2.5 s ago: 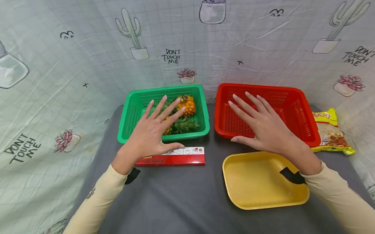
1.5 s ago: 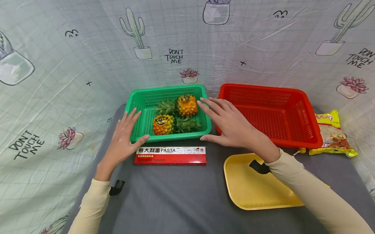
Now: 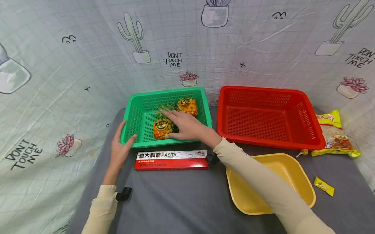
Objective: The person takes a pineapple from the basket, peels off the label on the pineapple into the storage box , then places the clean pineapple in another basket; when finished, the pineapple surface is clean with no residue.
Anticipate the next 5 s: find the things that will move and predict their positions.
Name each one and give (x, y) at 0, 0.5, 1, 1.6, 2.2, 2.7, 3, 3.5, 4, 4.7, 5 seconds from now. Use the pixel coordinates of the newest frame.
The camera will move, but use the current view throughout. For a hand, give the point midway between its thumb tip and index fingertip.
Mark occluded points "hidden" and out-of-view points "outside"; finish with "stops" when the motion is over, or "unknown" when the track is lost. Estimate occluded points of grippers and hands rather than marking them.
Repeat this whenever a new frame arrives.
small pineapple: (166, 129) (166, 129) (167, 129) (167, 128) (163, 126) (165, 127) (169, 130) (172, 142) (178, 162) (182, 180) (183, 187)
round black and gold label: (161, 125) (161, 125) (161, 125) (161, 123) (157, 118) (159, 117) (160, 121) (160, 130) (164, 147) (167, 166) (169, 172)
right hand: (162, 124) (161, 126) (161, 129) (159, 127) (155, 123) (156, 123) (158, 126) (159, 134) (161, 151) (165, 170) (167, 176)

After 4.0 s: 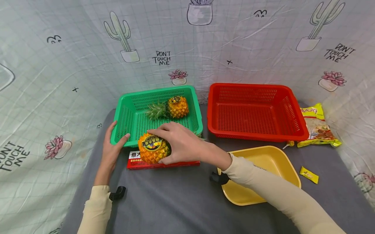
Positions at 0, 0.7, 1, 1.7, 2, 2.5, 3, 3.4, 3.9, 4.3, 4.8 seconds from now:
small pineapple: (159, 148) (163, 166) (165, 173) (168, 182) (170, 181) stops
round black and gold label: (152, 142) (156, 161) (158, 167) (162, 175) (163, 175) stops
left hand: (119, 128) (119, 128) (119, 128) (119, 128) (119, 128) (115, 129) (107, 139) (136, 152) (156, 171) (164, 179) (166, 179)
right hand: (151, 148) (155, 166) (157, 172) (161, 181) (164, 181) (163, 180) (164, 180) (166, 179) (170, 179) (171, 178) (169, 175)

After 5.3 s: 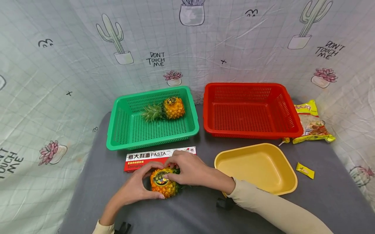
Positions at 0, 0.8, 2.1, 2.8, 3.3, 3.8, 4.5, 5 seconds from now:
round black and gold label: (161, 178) (163, 179) (209, 153) (227, 166) (228, 172) (230, 173) stops
right hand: (163, 174) (167, 177) (213, 151) (230, 162) (233, 168) stops

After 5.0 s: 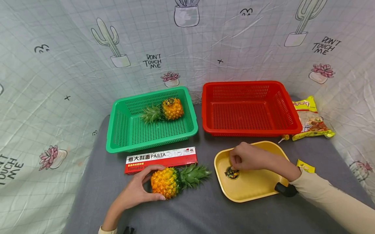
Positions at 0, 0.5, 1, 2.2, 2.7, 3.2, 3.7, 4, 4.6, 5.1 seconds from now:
left hand: (163, 182) (163, 182) (163, 182) (163, 181) (163, 182) (162, 182) (159, 180) (142, 161) (111, 137) (116, 138)
right hand: (233, 167) (229, 160) (222, 160) (175, 173) (168, 175) (168, 181) stops

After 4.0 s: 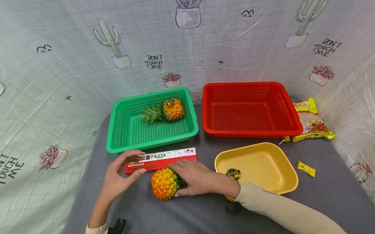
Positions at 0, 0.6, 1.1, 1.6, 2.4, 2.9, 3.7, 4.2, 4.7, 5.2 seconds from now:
small pineapple: (169, 183) (169, 184) (169, 184) (169, 184) (168, 176) (188, 146) (218, 113) (224, 102) stops
left hand: (143, 162) (112, 137) (117, 138) stops
right hand: (169, 181) (169, 182) (169, 183) (169, 183) (169, 175) (189, 146) (219, 114) (226, 103) (224, 100) (224, 101)

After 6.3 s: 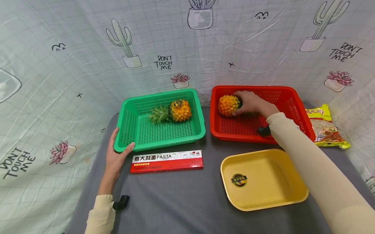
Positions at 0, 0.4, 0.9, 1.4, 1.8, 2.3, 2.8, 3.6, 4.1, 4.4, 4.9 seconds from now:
right hand: (232, 104) (227, 101) (206, 101) (194, 102) (183, 103) (177, 104) (174, 105) (174, 107) (174, 108) (174, 110) (175, 111)

